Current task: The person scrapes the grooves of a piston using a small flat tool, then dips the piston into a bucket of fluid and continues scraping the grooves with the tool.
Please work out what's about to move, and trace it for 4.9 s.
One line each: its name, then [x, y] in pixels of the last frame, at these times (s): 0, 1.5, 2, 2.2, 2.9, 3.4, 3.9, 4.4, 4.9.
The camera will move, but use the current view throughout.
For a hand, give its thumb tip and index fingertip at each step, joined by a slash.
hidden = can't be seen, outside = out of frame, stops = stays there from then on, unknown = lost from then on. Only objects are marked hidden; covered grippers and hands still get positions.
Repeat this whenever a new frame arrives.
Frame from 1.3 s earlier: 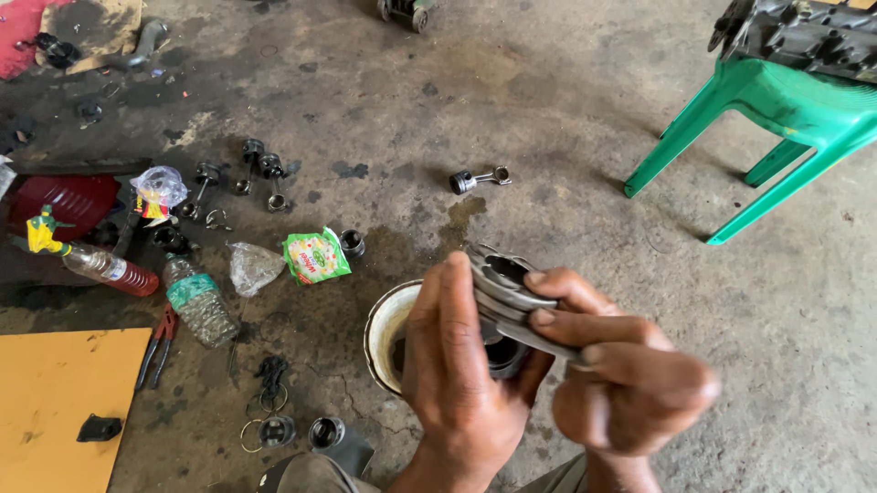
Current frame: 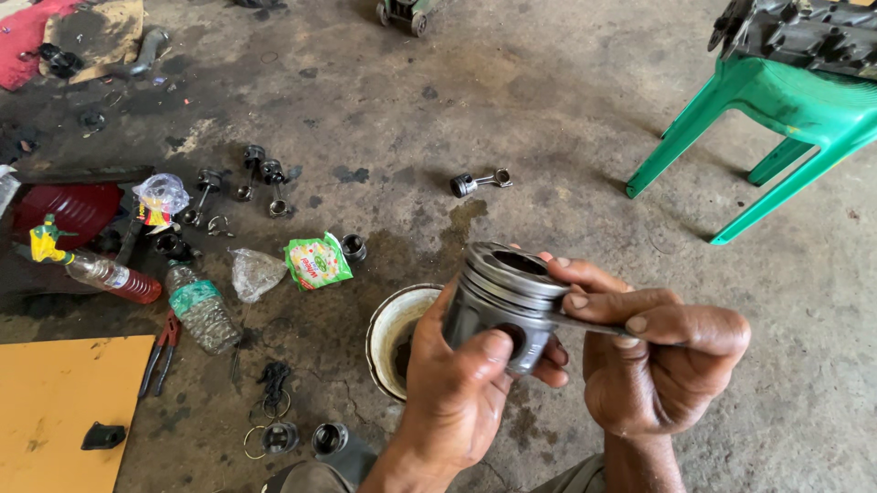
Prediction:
grooved metal piston: [502, 307] [523, 312] [513, 309] [510, 307] [495, 300] [504, 308] [506, 306] [523, 309] [513, 297]
flat metal scraper blade: [592, 325] [586, 328] [540, 322] [585, 328] [581, 319] [565, 332] [556, 326] [542, 313] [698, 266]
left hand: [505, 337]/[526, 272] [541, 349]/[531, 278] [557, 334]/[474, 246] [556, 345]/[479, 247] [524, 337]/[502, 269] [553, 346]/[475, 249] [554, 346]/[484, 252] [567, 343]/[501, 257] [554, 330]/[494, 251]
right hand: [629, 332]/[661, 327] [626, 322]/[655, 327] [559, 330]/[587, 326] [619, 329]/[640, 329] [623, 327]/[653, 331] [572, 353]/[632, 358] [573, 342]/[606, 347] [587, 305]/[593, 313] [710, 269]/[723, 264]

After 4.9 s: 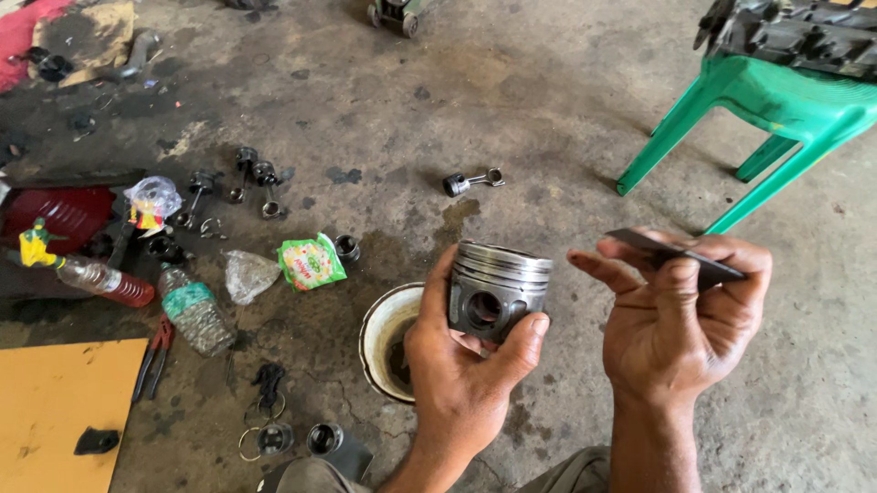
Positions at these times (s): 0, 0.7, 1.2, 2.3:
grooved metal piston: [497, 290] [486, 285] [492, 298] [477, 305]
flat metal scraper blade: [674, 256] [581, 306] [574, 313] [618, 321]
left hand: [537, 321]/[479, 246] [536, 312]/[452, 237] [546, 327]/[441, 243] [507, 332]/[464, 256]
right hand: [686, 259]/[698, 254] [609, 307]/[630, 306] [613, 326]/[635, 322] [563, 325]/[668, 278]

